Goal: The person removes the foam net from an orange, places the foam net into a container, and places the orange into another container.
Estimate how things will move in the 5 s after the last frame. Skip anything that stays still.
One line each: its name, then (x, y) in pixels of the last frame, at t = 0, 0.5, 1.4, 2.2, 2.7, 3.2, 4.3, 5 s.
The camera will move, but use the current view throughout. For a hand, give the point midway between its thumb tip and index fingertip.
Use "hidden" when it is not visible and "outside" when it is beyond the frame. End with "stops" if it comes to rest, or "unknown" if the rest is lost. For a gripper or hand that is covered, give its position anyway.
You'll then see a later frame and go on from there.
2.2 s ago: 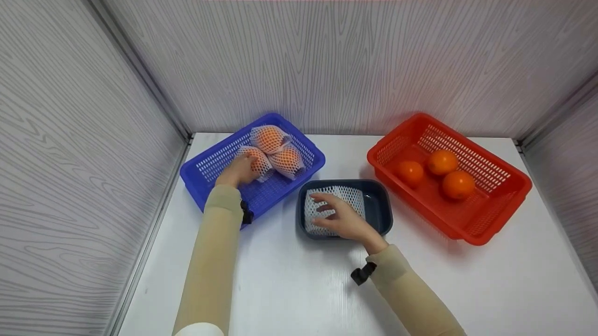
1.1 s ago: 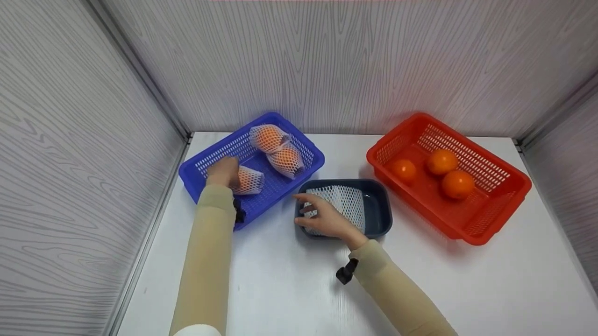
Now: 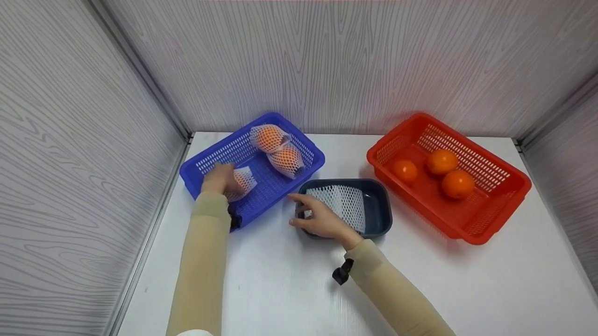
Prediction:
orange: (237, 183) (249, 166) (298, 193) (334, 240) (338, 261) (339, 266) (338, 268) (338, 276)
white foam net: (241, 182) (253, 164) (300, 191) (333, 236) (337, 258) (339, 264) (338, 266) (339, 270)
left hand: (234, 174) (245, 160) (295, 188) (323, 233) (329, 255) (330, 261) stops
right hand: (286, 203) (291, 199) (316, 198) (341, 232) (345, 252) (345, 256) (339, 253) (338, 257)

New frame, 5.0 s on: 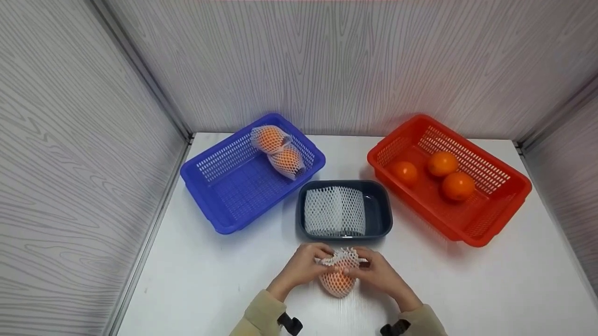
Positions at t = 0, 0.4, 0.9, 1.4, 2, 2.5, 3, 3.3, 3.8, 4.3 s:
white foam net: (339, 272) (338, 270) (342, 266) (342, 261) (342, 263) (343, 258) (343, 255) (339, 255) (330, 225) (341, 209)
left hand: (334, 260) (335, 255) (335, 255) (333, 256) (333, 256) (333, 255) (329, 252) (328, 247) (321, 228) (328, 208)

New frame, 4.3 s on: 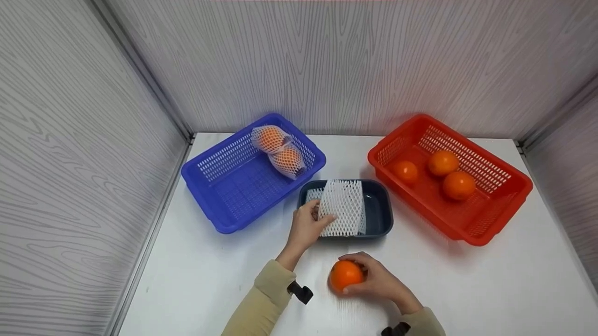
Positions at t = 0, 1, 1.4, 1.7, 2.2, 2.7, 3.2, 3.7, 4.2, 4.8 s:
orange: (346, 277) (346, 276) (347, 276) (347, 276) (351, 271) (378, 246) (413, 215) (435, 190) (442, 175) (444, 171)
white foam net: (341, 208) (353, 206) (355, 206) (355, 209) (354, 209) (356, 202) stops
left hand: (328, 207) (339, 199) (341, 202) (344, 209) (343, 210) (344, 211) (360, 208) (373, 208) (389, 206) (399, 201)
right hand: (338, 269) (339, 268) (339, 268) (339, 268) (344, 261) (371, 236) (407, 204) (430, 178) (434, 163) (435, 159)

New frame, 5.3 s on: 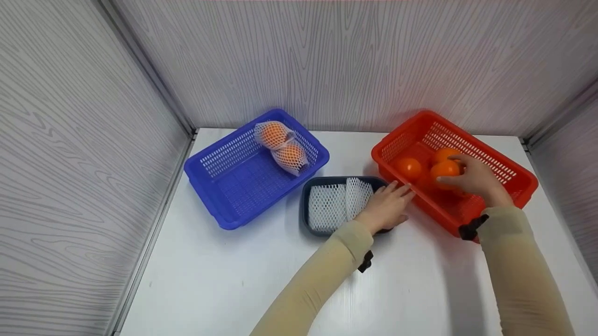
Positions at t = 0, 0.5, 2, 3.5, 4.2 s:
orange: (447, 174) (443, 184) (436, 191) stops
right hand: (437, 163) (432, 174) (414, 167) (328, 198) (318, 188)

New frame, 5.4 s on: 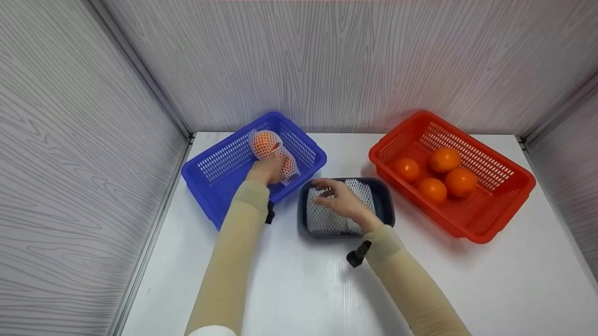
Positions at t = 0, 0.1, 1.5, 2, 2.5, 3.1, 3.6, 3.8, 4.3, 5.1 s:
orange in white foam net: (283, 165) (283, 166) (271, 180) (265, 183) (267, 168) (283, 165) (305, 185) (312, 193) (327, 218) (338, 248)
orange in white foam net: (265, 145) (264, 147) (256, 153) (250, 157) (246, 160) stops
left hand: (282, 161) (280, 162) (266, 169) (262, 170) (264, 160) (276, 159) (297, 176) (306, 185) (317, 215) (327, 248)
right hand: (309, 187) (309, 187) (295, 188) (295, 187) (295, 188) (307, 177) (323, 179) (326, 186) (334, 211) (347, 239)

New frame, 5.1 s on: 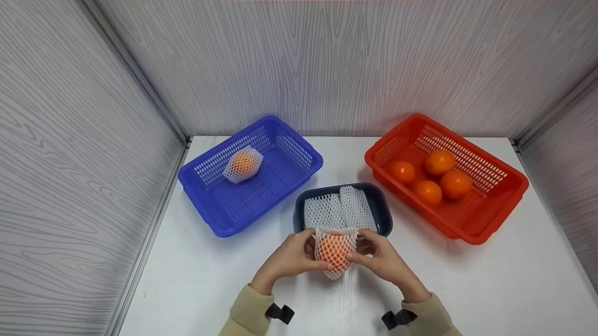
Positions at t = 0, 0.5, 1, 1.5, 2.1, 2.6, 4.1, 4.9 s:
orange in white foam net: (335, 251) (338, 259) (337, 257) (337, 260) stops
right hand: (343, 242) (345, 248) (344, 246) (340, 248) (335, 254) (338, 251) stops

